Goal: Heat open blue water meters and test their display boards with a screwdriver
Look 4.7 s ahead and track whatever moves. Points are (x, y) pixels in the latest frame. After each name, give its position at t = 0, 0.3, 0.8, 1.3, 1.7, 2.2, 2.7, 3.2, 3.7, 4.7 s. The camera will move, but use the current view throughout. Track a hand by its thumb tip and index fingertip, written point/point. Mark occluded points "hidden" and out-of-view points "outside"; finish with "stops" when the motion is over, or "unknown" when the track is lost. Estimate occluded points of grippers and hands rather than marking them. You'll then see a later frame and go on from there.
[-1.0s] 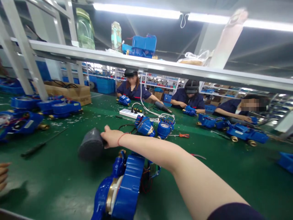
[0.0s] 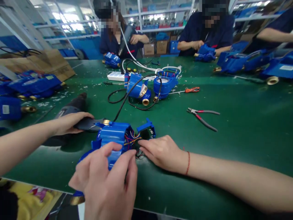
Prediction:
green display board in blue holder: (146, 131) (146, 131) (146, 131) (146, 131) (146, 131) (146, 131) (151, 141) (153, 146) (151, 153) (151, 152)
left hand: (130, 160)/(130, 152) (141, 164)/(136, 146) (140, 156)/(138, 148) (142, 158)/(141, 153) (142, 161)/(143, 157) (143, 160)/(143, 162) (141, 163)/(143, 167) (135, 167)/(141, 174) unknown
right hand: (142, 149)/(141, 146) (147, 149)/(144, 147) (143, 151)/(142, 150) (145, 154)/(144, 156) (159, 150)/(157, 153) (163, 138)/(155, 124) (153, 132)/(146, 130) (155, 133)/(160, 141) (155, 136)/(160, 148) (153, 142)/(154, 148)

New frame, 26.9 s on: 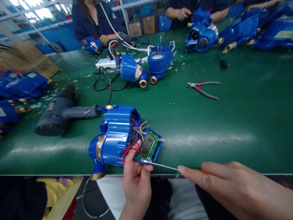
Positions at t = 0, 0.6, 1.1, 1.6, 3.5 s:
left hand: (149, 160)/(135, 147) (148, 158)/(133, 146) (146, 159)/(131, 147) (148, 159)/(132, 146) (145, 160)/(128, 147)

